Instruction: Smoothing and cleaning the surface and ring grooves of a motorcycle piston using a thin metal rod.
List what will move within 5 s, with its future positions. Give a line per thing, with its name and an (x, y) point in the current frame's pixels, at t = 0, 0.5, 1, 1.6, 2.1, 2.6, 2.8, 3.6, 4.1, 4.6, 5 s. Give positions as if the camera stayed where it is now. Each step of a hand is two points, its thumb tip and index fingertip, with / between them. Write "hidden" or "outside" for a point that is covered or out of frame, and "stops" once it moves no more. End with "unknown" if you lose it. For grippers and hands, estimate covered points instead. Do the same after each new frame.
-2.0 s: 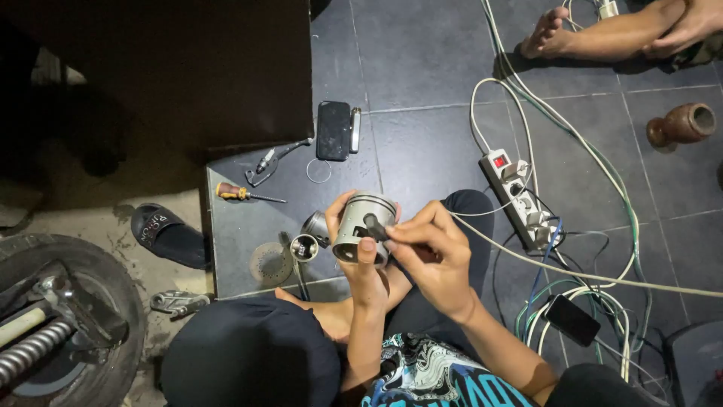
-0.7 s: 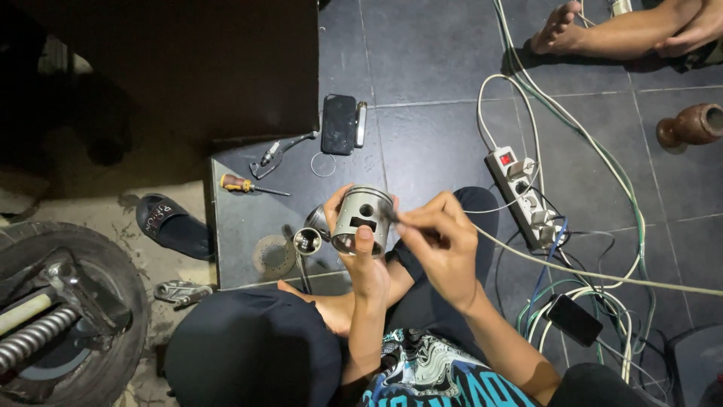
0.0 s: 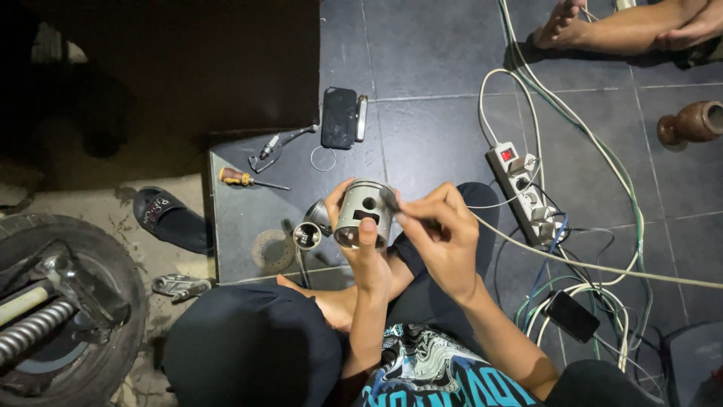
folded dark sandpaper strip: (390, 200) (385, 213) (386, 229) (391, 212) (393, 206) (398, 210) (402, 196) (397, 196) (396, 211) (394, 205) (393, 202)
left hand: (370, 221)/(353, 186) (353, 227)/(345, 184) (356, 228)/(344, 182) (361, 228)/(349, 180) (365, 227)/(350, 179) (384, 222)/(355, 180) (391, 221)/(358, 179) (384, 218)/(353, 179) stops
right hand: (398, 217)/(400, 205) (391, 222)/(391, 214) (390, 233)/(391, 225) (397, 221)/(399, 215) (400, 218)/(402, 209) (405, 223)/(409, 213) (409, 210)/(411, 204) (405, 208)/(406, 200) (402, 221)/(404, 214) (402, 217)/(403, 209) (402, 214)/(403, 207)

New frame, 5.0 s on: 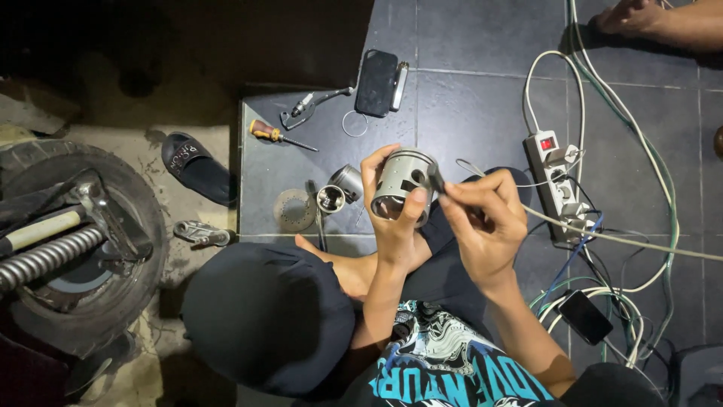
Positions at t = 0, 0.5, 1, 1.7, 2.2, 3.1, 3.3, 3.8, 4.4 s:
silver piston with skirt ports: (404, 187) (408, 190) (398, 179) (363, 203) (383, 209) (371, 202) (370, 202) (369, 200) (361, 201)
folded dark sandpaper strip: (436, 180) (437, 197) (433, 173) (399, 210) (426, 210) (409, 218) (413, 202) (408, 201) (404, 198)
left hand: (428, 192)/(396, 150) (431, 196)/(403, 147) (431, 189)/(385, 137) (341, 207)/(354, 155) (377, 210)/(380, 165) (357, 201)/(365, 160) (356, 200)/(361, 158) (358, 198)/(360, 158) (354, 200)/(352, 161)
right hand: (442, 194)/(446, 186) (443, 209)/(448, 201) (438, 188)/(443, 178) (415, 216)/(418, 212) (435, 221)/(443, 215) (420, 221)/(424, 216) (421, 210)/(425, 206) (416, 205)/(416, 202) (415, 206)/(414, 201)

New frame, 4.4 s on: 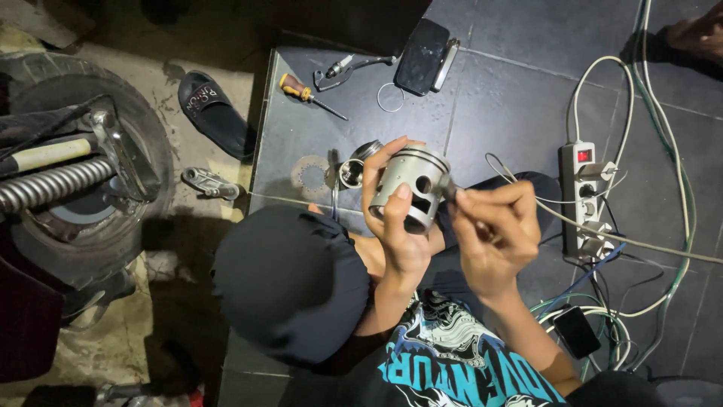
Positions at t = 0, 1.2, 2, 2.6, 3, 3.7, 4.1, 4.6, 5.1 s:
silver piston with skirt ports: (410, 189) (412, 189) (424, 190) (420, 187) (426, 188) (462, 216) (466, 211) (471, 194) (465, 191)
folded dark sandpaper strip: (447, 190) (437, 204) (455, 198) (450, 193) (452, 196) (489, 191) (508, 182) (515, 160) (510, 166)
left hand: (406, 187)/(406, 141) (402, 181)/(409, 140) (420, 186)/(425, 143) (413, 183)/(417, 142) (398, 179)/(429, 141) (440, 202)/(485, 164) (433, 190)/(481, 154) (526, 222)/(461, 159) (512, 221)/(487, 155)
right hand: (457, 200)/(459, 196) (445, 215)/(451, 209) (461, 210)/(469, 205) (454, 203)/(462, 196) (457, 208)/(465, 202) (494, 207)/(501, 199) (505, 196)/(512, 186) (511, 197)/(502, 176) (505, 196)/(497, 168)

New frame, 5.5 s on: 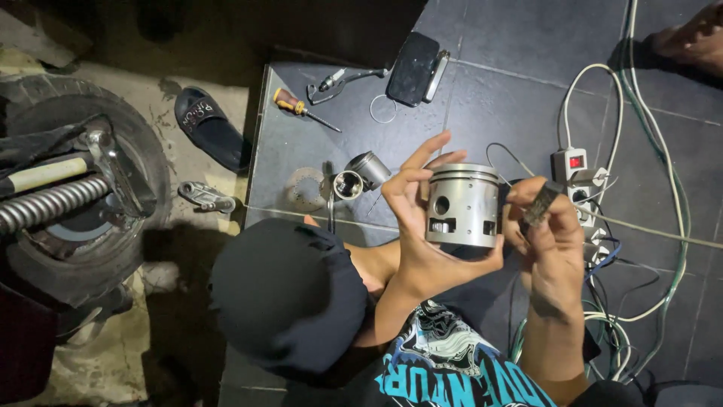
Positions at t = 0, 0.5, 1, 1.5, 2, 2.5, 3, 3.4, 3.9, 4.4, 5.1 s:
folded dark sandpaper strip: (539, 205) (488, 222) (496, 186) (478, 224) (488, 181) (495, 226) (483, 203) (484, 227) (490, 189) (485, 228) (488, 224)
left hand: (502, 234)/(431, 173) (498, 243)/(448, 188) (498, 233)/(447, 182) (500, 235)/(445, 185) (496, 232)/(467, 168) (507, 253)/(488, 187) (504, 246)/(487, 180) (503, 251)/(488, 181) (499, 238)/(482, 179) (499, 256)/(479, 176) (508, 255)/(462, 168)
right hand: (538, 220)/(525, 200) (497, 229)/(502, 210) (506, 200)/(510, 180) (489, 237)/(491, 216) (499, 195)/(504, 174) (504, 236)/(509, 213) (493, 218)/(503, 190) (501, 242)/(513, 225) (499, 207)/(515, 194) (499, 242)/(509, 227) (500, 238)/(515, 220)

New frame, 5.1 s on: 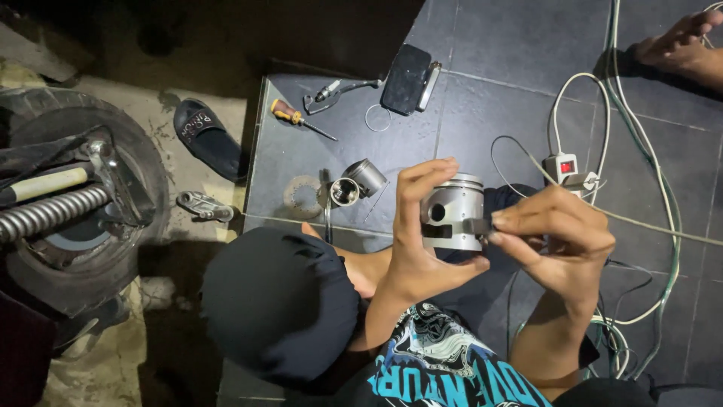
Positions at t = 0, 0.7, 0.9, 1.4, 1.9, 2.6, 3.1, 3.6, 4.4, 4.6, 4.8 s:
silver piston with skirt ports: (453, 216) (456, 218) (458, 219) (457, 218) (453, 217) (455, 216) (470, 221) (455, 211) (451, 188) (465, 200) (475, 216)
folded dark sandpaper strip: (478, 226) (490, 212) (486, 225) (492, 196) (485, 221) (491, 195) (467, 141) (423, 155) stops
left hand: (496, 254)/(449, 171) (486, 245)/(454, 175) (489, 253)/(455, 174) (487, 245)/(455, 173) (483, 244)/(450, 172) (484, 241)/(448, 170) (509, 261)/(470, 180) (496, 228)/(460, 173) (420, 200)/(427, 153) (437, 231)/(448, 157) (463, 262)/(464, 163)
right hand: (490, 240)/(503, 222) (499, 224)/(518, 216) (499, 234)/(516, 223) (500, 211)/(521, 197) (498, 235)/(513, 220) (497, 215)/(517, 201) (460, 184)/(472, 156) (437, 177)/(444, 154) (427, 164)/(430, 135) (445, 181)/(444, 156) (460, 200)/(462, 187)

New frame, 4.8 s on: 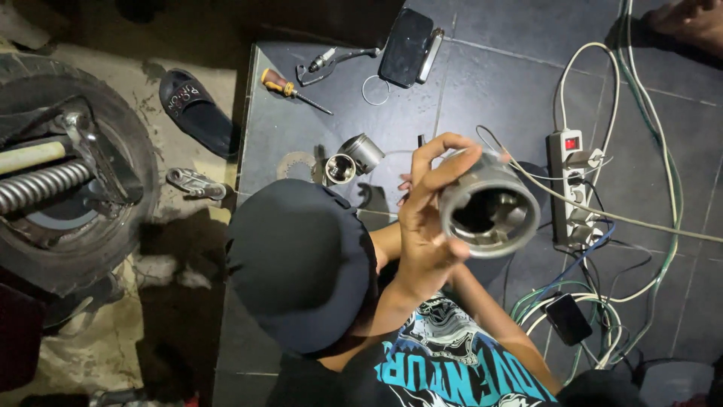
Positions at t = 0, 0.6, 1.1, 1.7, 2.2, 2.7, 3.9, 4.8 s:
silver piston with skirt ports: (488, 206) (493, 204) (480, 220) (476, 215) (467, 214) (463, 211) (428, 217) (432, 215)
thin metal rod: hidden (636, 265) (592, 268) (581, 253) (566, 254) (554, 255) (501, 280) (508, 264)
left hand: (475, 256)/(478, 146) (513, 260)/(483, 144) (510, 258)/(480, 164) (522, 251)/(468, 159) (509, 244)/(461, 159) (504, 268)/(452, 155) (418, 250)/(420, 169) (417, 239)/(425, 164)
right hand: (469, 185)/(471, 171) (638, 253)/(698, 298) (560, 246)/(607, 242) (535, 237)/(552, 232) (524, 239)/(574, 231) (507, 246)/(563, 241) (463, 253)/(486, 261) (473, 249)/(512, 253)

